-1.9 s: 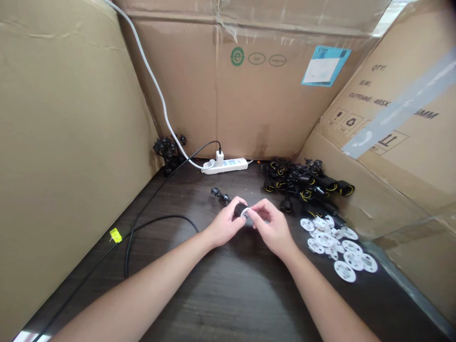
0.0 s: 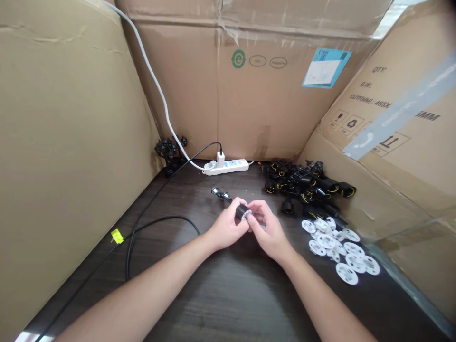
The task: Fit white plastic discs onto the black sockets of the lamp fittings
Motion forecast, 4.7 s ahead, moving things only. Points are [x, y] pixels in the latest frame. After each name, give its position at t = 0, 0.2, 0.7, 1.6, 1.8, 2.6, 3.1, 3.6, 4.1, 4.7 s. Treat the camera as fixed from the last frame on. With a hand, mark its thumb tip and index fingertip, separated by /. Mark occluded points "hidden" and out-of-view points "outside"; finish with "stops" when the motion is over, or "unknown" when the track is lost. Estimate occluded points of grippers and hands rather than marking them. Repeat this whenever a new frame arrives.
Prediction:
right hand: [247, 215]/[247, 210] [248, 214]/[251, 214] [245, 217]/[252, 227] [247, 218]/[249, 226] [249, 219]/[251, 227] [246, 218]/[249, 227] [246, 216]/[247, 223] [246, 215]/[249, 227] [246, 216]/[249, 230] [247, 214]/[253, 230]

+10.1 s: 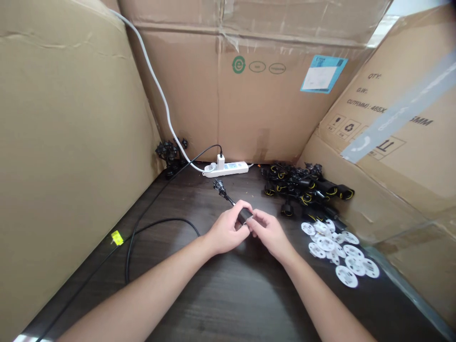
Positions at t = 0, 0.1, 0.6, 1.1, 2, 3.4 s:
right hand: [245, 219]/[249, 227] [245, 219]/[249, 228] [250, 217]/[254, 220] [249, 219]/[255, 221] [252, 221]/[252, 220] [250, 211]/[252, 217]

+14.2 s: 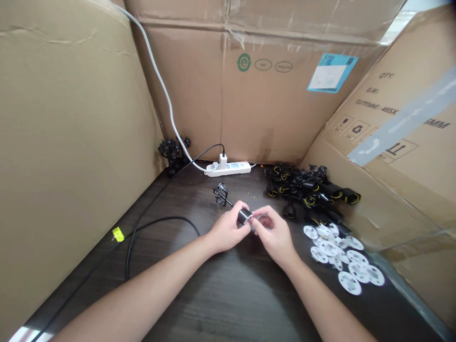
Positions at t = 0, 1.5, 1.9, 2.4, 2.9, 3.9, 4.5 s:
right hand: [250, 218]/[252, 219] [252, 217]/[253, 221] [251, 217]/[253, 220] [250, 217]/[254, 219] [251, 218]/[253, 221] [248, 218]/[253, 220] [245, 226]/[243, 229]

